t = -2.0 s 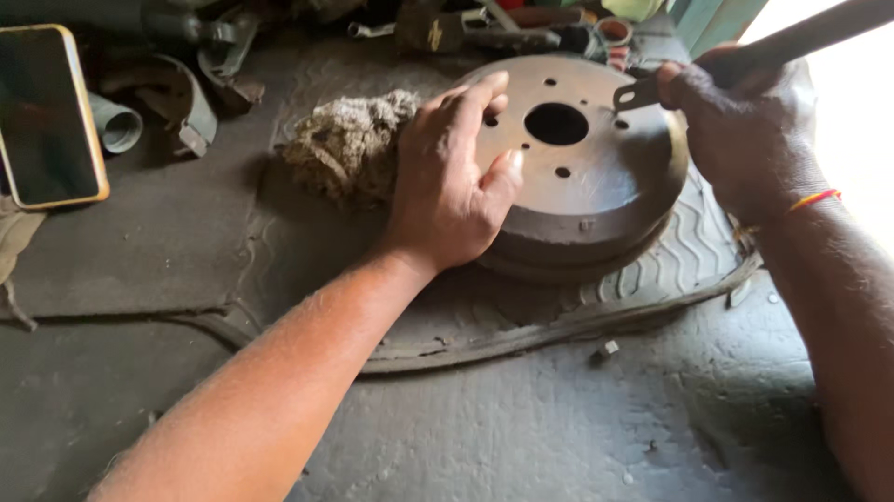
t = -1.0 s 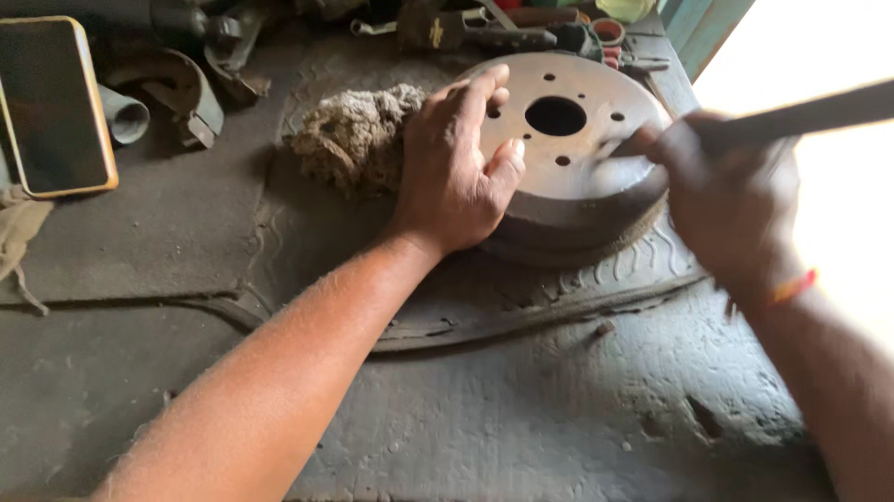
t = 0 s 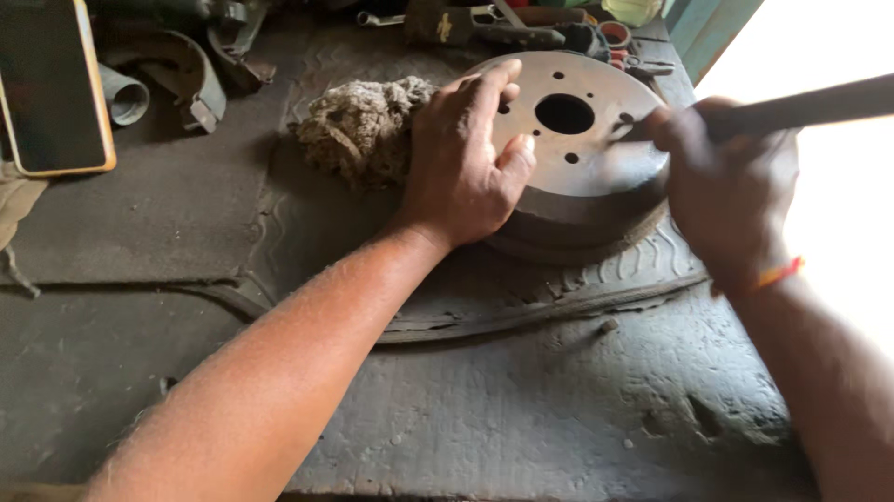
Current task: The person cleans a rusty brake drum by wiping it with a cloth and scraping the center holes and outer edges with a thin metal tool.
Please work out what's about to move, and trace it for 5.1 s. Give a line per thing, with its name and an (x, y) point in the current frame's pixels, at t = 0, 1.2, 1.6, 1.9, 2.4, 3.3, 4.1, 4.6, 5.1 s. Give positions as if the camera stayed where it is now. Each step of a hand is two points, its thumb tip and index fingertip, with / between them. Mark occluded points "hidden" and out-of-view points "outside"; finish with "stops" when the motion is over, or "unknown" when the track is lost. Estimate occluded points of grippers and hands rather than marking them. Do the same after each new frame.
round metal brake drum: (566, 145) (592, 147) (581, 153) stops
long flat metal blade: (768, 114) (833, 70) (777, 86) (793, 82) (765, 72) (778, 72) (736, 76) (733, 77) (767, 96)
left hand: (522, 142)/(512, 60) (421, 41)/(418, 41) (519, 193)/(468, 45) (519, 214)/(473, 45) (524, 217)/(479, 47) (523, 219)/(478, 48) (522, 217)/(475, 48) (519, 217)/(469, 47) (516, 222)/(473, 49)
right hand: (654, 128)/(652, 138) (771, 26)/(769, 38) (663, 94)/(672, 100) (704, 88)/(697, 99) (676, 104)/(687, 110) (700, 98)/(705, 110) (656, 105)/(653, 127) (646, 100)/(650, 112) (694, 91)/(690, 97)

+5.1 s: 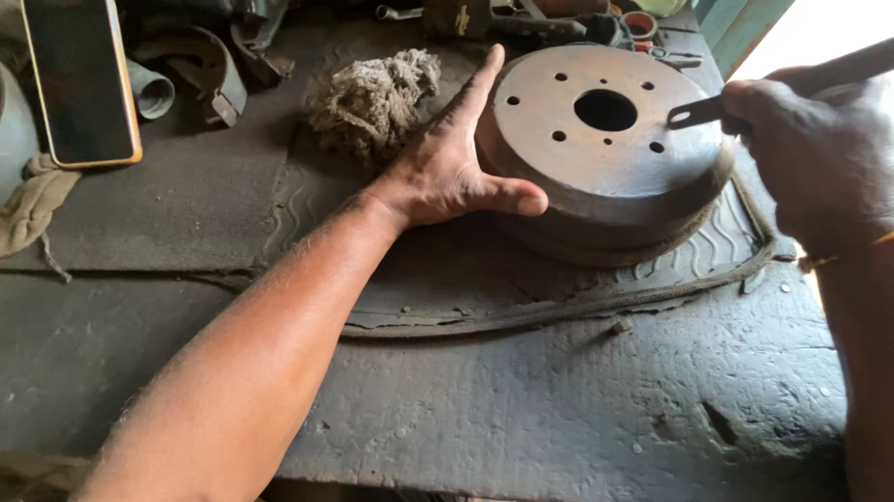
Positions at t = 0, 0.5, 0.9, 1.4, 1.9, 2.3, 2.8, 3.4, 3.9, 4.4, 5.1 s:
long flat metal blade: (803, 82) (755, 63) (767, 64) (740, 56) (740, 60) (752, 70) (793, 75) (786, 73) (779, 82) (801, 81) (772, 82)
right hand: (721, 79)/(718, 85) (682, 110)/(706, 99) (679, 86)/(689, 101) (660, 81)/(678, 80) (668, 101)/(680, 92) (671, 88)/(682, 93) (701, 96)/(705, 106) (720, 106)/(722, 110) (705, 95)/(701, 99) (711, 101)/(720, 98) (694, 104)/(698, 113)

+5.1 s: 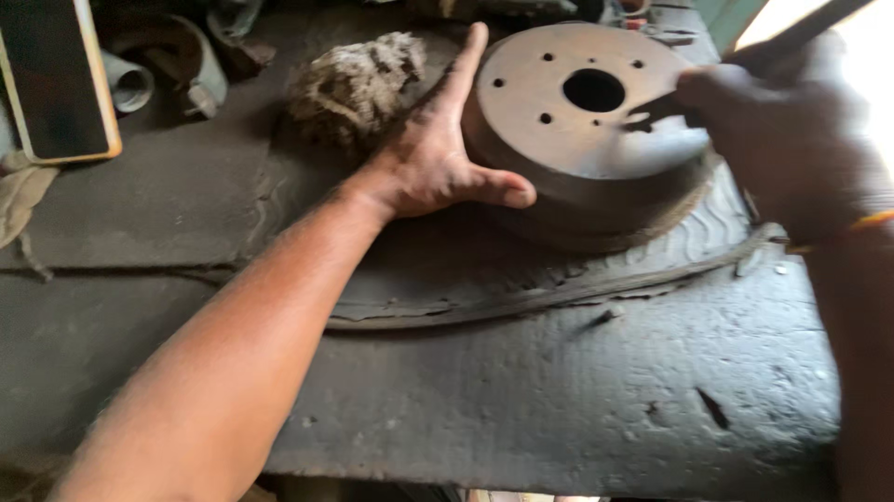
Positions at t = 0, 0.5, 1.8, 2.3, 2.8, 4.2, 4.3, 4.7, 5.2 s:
round metal brake drum: (591, 127) (596, 127) (593, 126) (589, 116) (586, 100) (594, 104) stops
long flat metal blade: (768, 56) (727, 58) (780, 35) (810, 107) (744, 227) (792, 278) (798, 261) (819, 250) (817, 292)
left hand: (520, 209)/(471, 17) (528, 209)/(482, 18) (526, 206)/(472, 12) (525, 199)/(472, 15) (525, 201)/(466, 12) (524, 204)/(471, 3) (523, 199)/(472, 5) (525, 205)/(474, 10) (517, 200)/outside
right hand: (686, 82)/(691, 92) (649, 97)/(658, 96) (675, 47)/(687, 54) (673, 99)/(687, 71) (627, 175)/(608, 145) (664, 186)/(638, 159) (643, 164)/(631, 143) (663, 143)/(650, 131) (667, 172)/(651, 152)

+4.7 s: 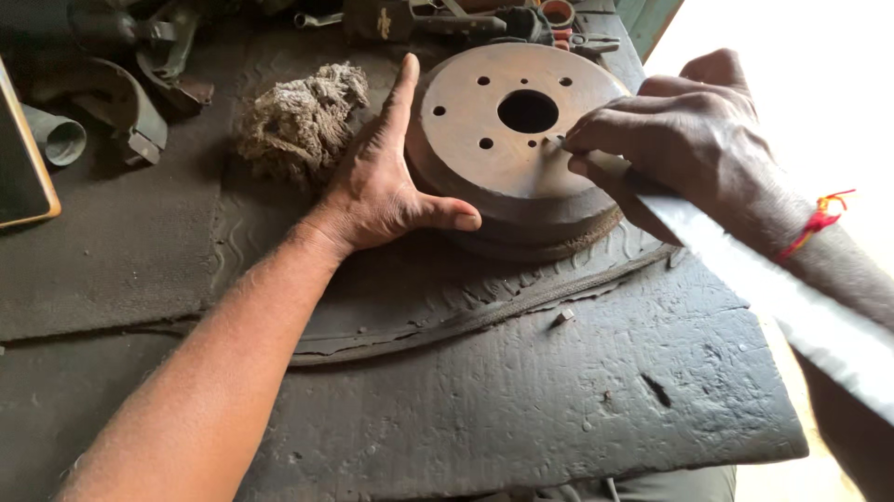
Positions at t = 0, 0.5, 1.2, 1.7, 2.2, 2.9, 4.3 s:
long flat metal blade: (719, 258) (717, 300) (694, 308) (655, 275) (638, 274) (610, 237) (674, 262)
right hand: (590, 167)/(577, 158) (594, 199)/(579, 183) (588, 217)/(576, 199) (539, 203)/(518, 184) (525, 219)/(506, 197) (490, 193)/(470, 167) (583, 225)/(556, 199)

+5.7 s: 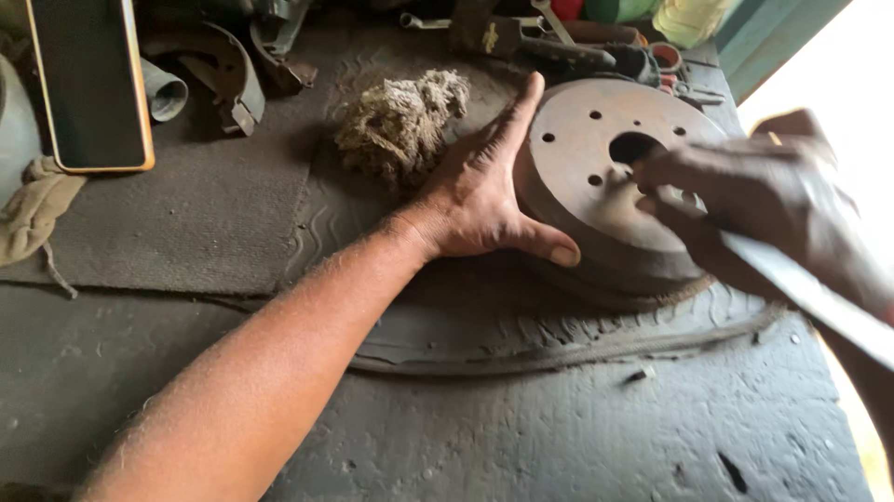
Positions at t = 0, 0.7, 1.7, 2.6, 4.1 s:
long flat metal blade: (775, 272) (750, 239) (727, 215) (810, 326) (808, 364)
right hand: (636, 190)/(635, 183) (612, 169)/(601, 149) (630, 172)/(595, 133) (695, 239)/(677, 211) (663, 256)/(656, 222)

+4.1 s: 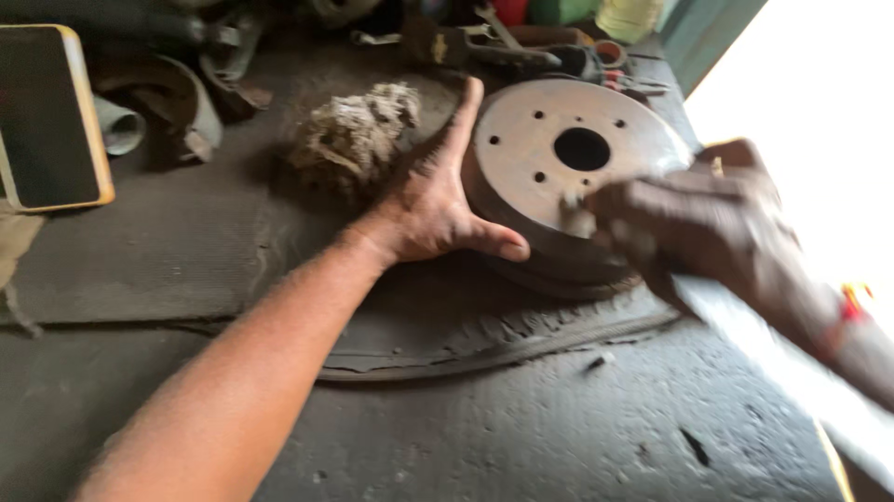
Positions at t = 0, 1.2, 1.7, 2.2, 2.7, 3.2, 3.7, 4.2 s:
long flat metal blade: (740, 328) (695, 284) (716, 297) (707, 285) (708, 266) (751, 324) (823, 204) (797, 168)
dirty crumpled cloth rag: (353, 137) (353, 137) (353, 137) (353, 137) (353, 137) (353, 137) (353, 137) (396, 70)
left hand: (518, 259)/(467, 70) (516, 261)/(461, 76) (514, 260)/(457, 73) (514, 265)/(461, 71) (518, 262)/(460, 76) (515, 261)/(466, 69) (479, 186)/(418, 31) (399, 68)/(405, 49)
right hand: (606, 240)/(595, 209) (579, 207)/(571, 188) (595, 210)/(591, 193) (580, 212)/(565, 193) (566, 215)/(551, 187) (619, 254)/(622, 240) (758, 100)/(740, 101) (720, 100)/(709, 104)

